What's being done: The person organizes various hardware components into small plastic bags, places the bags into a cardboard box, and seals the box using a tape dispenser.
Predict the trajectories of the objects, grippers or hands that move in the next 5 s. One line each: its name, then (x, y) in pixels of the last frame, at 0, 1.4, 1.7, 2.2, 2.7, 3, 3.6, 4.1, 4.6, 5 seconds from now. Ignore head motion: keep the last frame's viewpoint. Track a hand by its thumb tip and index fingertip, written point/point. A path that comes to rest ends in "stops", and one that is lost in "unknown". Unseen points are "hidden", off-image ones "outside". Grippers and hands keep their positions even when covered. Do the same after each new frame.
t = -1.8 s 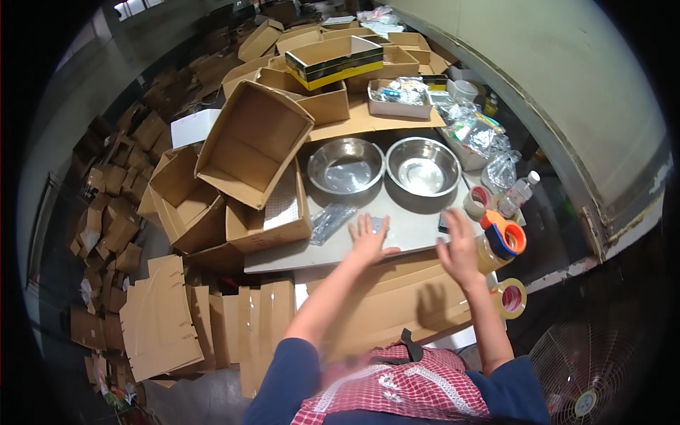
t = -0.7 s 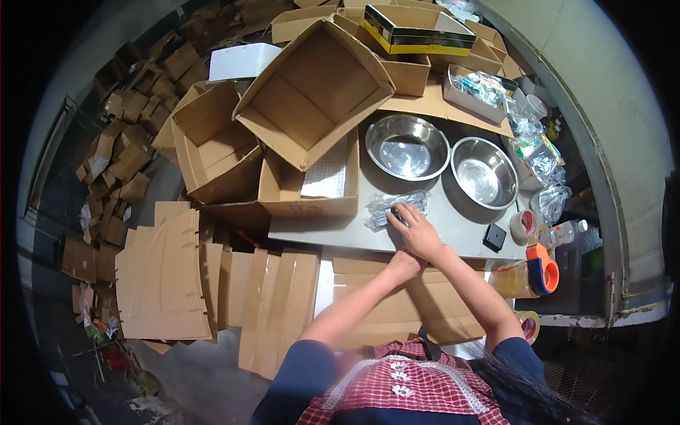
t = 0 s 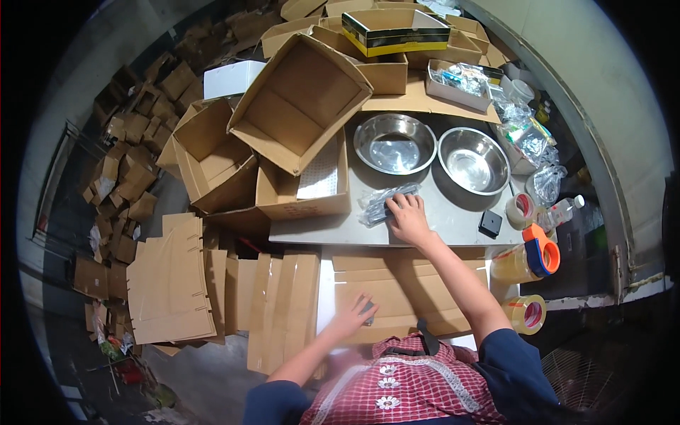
long clear bag of dark rods: (382, 210) (400, 288) (399, 288) (399, 288) (398, 284) stops
open brown cardboard box: (215, 157) (215, 157) (215, 157) (215, 157) (215, 157) (215, 157) (215, 157) (210, 173) (209, 161) (211, 152)
left hand: (360, 320)/(377, 304) (358, 308)/(373, 289) (358, 309)/(370, 288) (357, 308)/(371, 290) (357, 308)/(371, 290) (358, 308)/(372, 289) (234, 177)/(248, 184) (250, 212)/(253, 204) (230, 211)/(240, 204) (356, 292)/(359, 276)
right hand: (394, 220)/(389, 202) (406, 297)/(410, 281) (405, 296)/(410, 280) (405, 296)/(409, 281) (407, 296)/(409, 278) (409, 294)/(409, 278) (412, 295)/(412, 279) stops

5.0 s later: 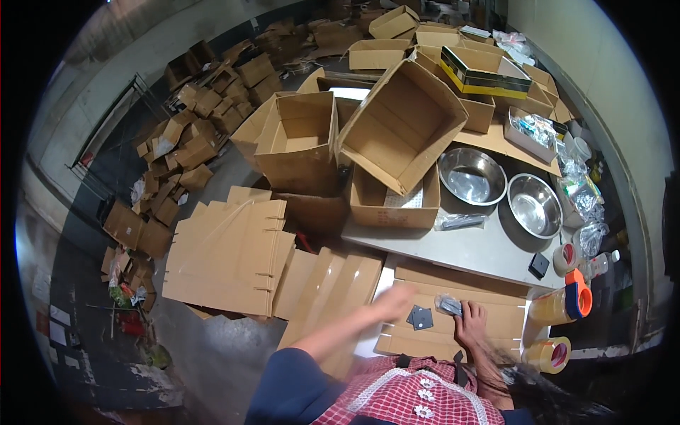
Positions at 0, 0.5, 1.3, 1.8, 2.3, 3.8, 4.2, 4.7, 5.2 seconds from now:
long clear bag of dark rods: (449, 306) (450, 305) (449, 305) (450, 305) (450, 305) (449, 304) (438, 302) (424, 299) (427, 305)
black square plate: (423, 319) (425, 316) (422, 313) (422, 319) hidden (424, 317) (421, 321) (418, 327) (415, 332)
left hand: (409, 305)/(414, 291) (415, 330)/(430, 319) (417, 328)/(428, 312) (419, 327)/(423, 312) (418, 327)/(424, 313) (418, 334)/(429, 318) (423, 337)/(433, 329) (419, 338)/(423, 332) (411, 336)/(414, 326)

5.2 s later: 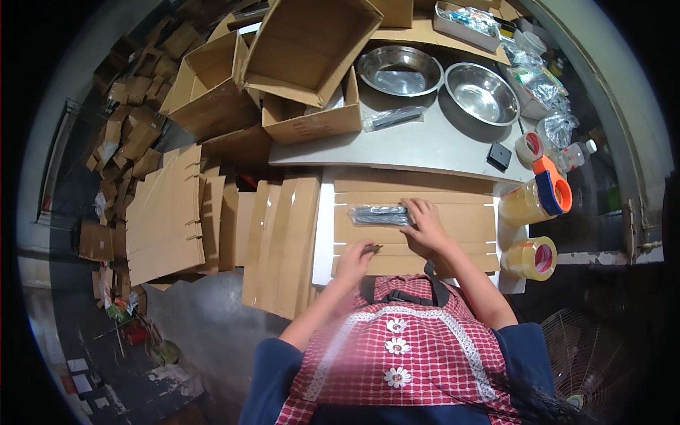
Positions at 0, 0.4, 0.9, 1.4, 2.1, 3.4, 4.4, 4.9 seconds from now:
long clear bag of dark rods: (380, 216) (382, 215) (391, 206) (366, 209) (373, 209) (390, 212) stops
black square plate: (373, 249) (368, 242) (369, 242) (370, 241) (387, 233) stops
small white cardboard tray box: (466, 25) (466, 25) (466, 25) (466, 25) (466, 25) (466, 25) (467, 39) (463, 95)
left hand: (370, 254)/(371, 242) (372, 247)/(362, 235) (374, 246)/(364, 233) (372, 245)/(364, 231) (358, 235)/(361, 220) (387, 244)/(378, 206) (387, 250)/(375, 214) (384, 232)/(367, 199)
right hand: (405, 229)/(406, 200) (399, 220)/(399, 229) (412, 208)/(420, 200) (385, 219)/(377, 204) (393, 230)/(397, 226) (450, 125)/(446, 120) (491, 62)/(489, 65) (507, 139)/(508, 120)

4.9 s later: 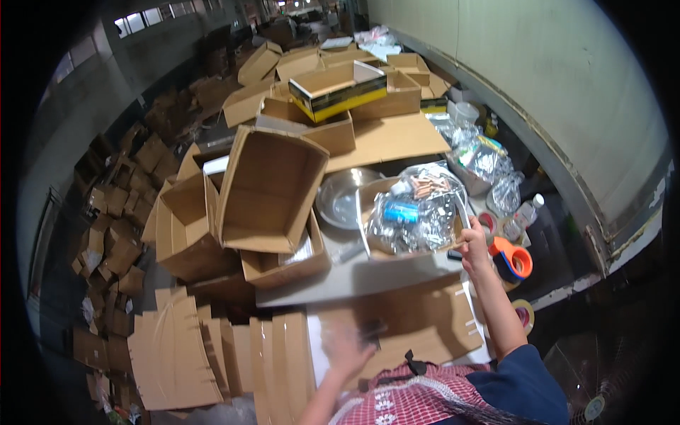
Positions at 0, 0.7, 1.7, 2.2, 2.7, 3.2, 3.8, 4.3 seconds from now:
small white cardboard tray box: (412, 218) (373, 371) (306, 365) (289, 371) (327, 356) (363, 360) (362, 356) (325, 360)
clear bag of white and metal fittings: hidden (389, 341) (413, 320) (404, 329) (405, 328) hidden hidden hidden
clear bag of white plastic pieces: hidden hidden hidden hidden hidden hidden (398, 350) (412, 337)
left hand: (372, 345)/(350, 322) (350, 390)/(341, 365) (290, 397)/(288, 383) (282, 405)/(278, 393) (302, 387)/(301, 372) (333, 383)/(326, 361) (326, 379)/(325, 367) (300, 392)/(302, 379)
right hand: (459, 237)/(458, 217) (391, 364)/(398, 340) (410, 305)/(408, 300) (417, 321)/(415, 293) (429, 316)/(426, 311) (379, 332)/(382, 315) (396, 330)/(396, 325) (418, 306)/(414, 311)

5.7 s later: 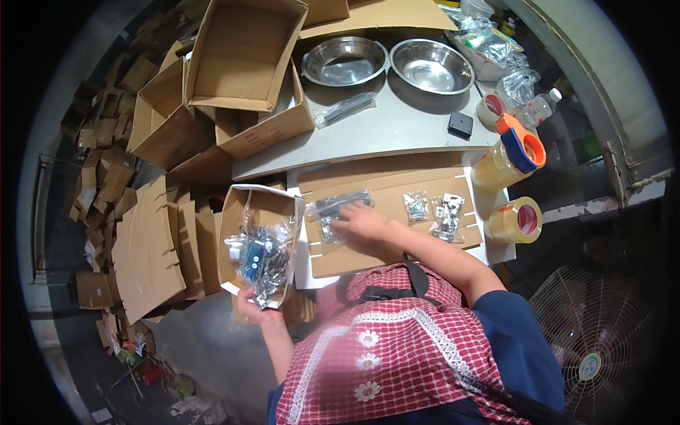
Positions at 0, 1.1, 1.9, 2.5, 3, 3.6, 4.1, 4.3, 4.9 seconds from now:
small white cardboard tray box: (259, 245) (275, 238) (348, 213) (314, 228) (268, 226) (306, 234) (341, 233) (334, 240) (272, 241)
clear bag of white plastic pieces: (447, 217) (425, 206) hidden hidden (394, 199) stops
clear bag of metal brackets: hidden hidden (312, 256) (404, 188) (440, 203) (416, 195) (442, 194) stops
clear bag of blue plates: (253, 258) (253, 258) (253, 258) (253, 258) (253, 258) (253, 258) (351, 219) (359, 205) (383, 206)
left hand: (248, 290)/(251, 273) (258, 278)/(259, 265) (291, 233)/(308, 221) (269, 253)/(283, 237) (231, 259)/(244, 242) (260, 258)/(272, 242) (295, 242)/(307, 233) (288, 249)/(299, 238) (234, 273)/(245, 256)
right hand: (350, 235)/(332, 222) (433, 220)/(426, 191) (336, 259)/(331, 253) (426, 164)/(407, 158) (427, 201)/(414, 186) (410, 188)/(410, 175) (354, 237)/(352, 219) (364, 206)/(352, 205) (389, 218)/(386, 195)

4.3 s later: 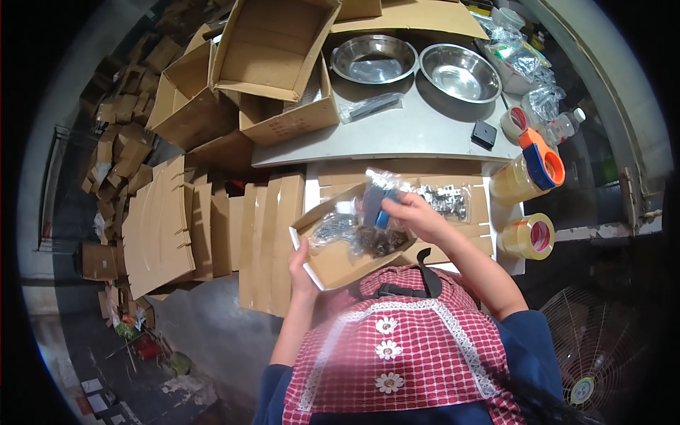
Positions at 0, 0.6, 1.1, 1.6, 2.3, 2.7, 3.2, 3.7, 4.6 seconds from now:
small white cardboard tray box: (348, 236) (286, 230) (292, 223) (296, 220) (297, 213) (293, 214) (297, 210) (303, 208) (358, 230)
clear bag of blue plates: (379, 203) (401, 207) (392, 208) (393, 211) (395, 213) (397, 212) (397, 212) (397, 212) hidden
bunch of small bags of screws and dowels: hidden (302, 207) (302, 207) (302, 207) (302, 207) (302, 207) (302, 207) (302, 207) (353, 229)
left hand: (301, 239)/(314, 230) (245, 258)/(257, 242) (247, 251)/(260, 234) (251, 248)/(264, 231) (253, 242)/(266, 224) (250, 243)/(264, 225) (250, 239)/(264, 221) (256, 237)/(270, 220) (317, 239)/(313, 220)
right hand: (383, 204)/(370, 202) (405, 219)/(404, 196) (400, 205)/(406, 192) (413, 217)/(404, 204) (390, 233)/(388, 197) (419, 214)/(417, 191) (418, 214)/(414, 198) (461, 214)/(454, 186) (374, 256)/(349, 202)

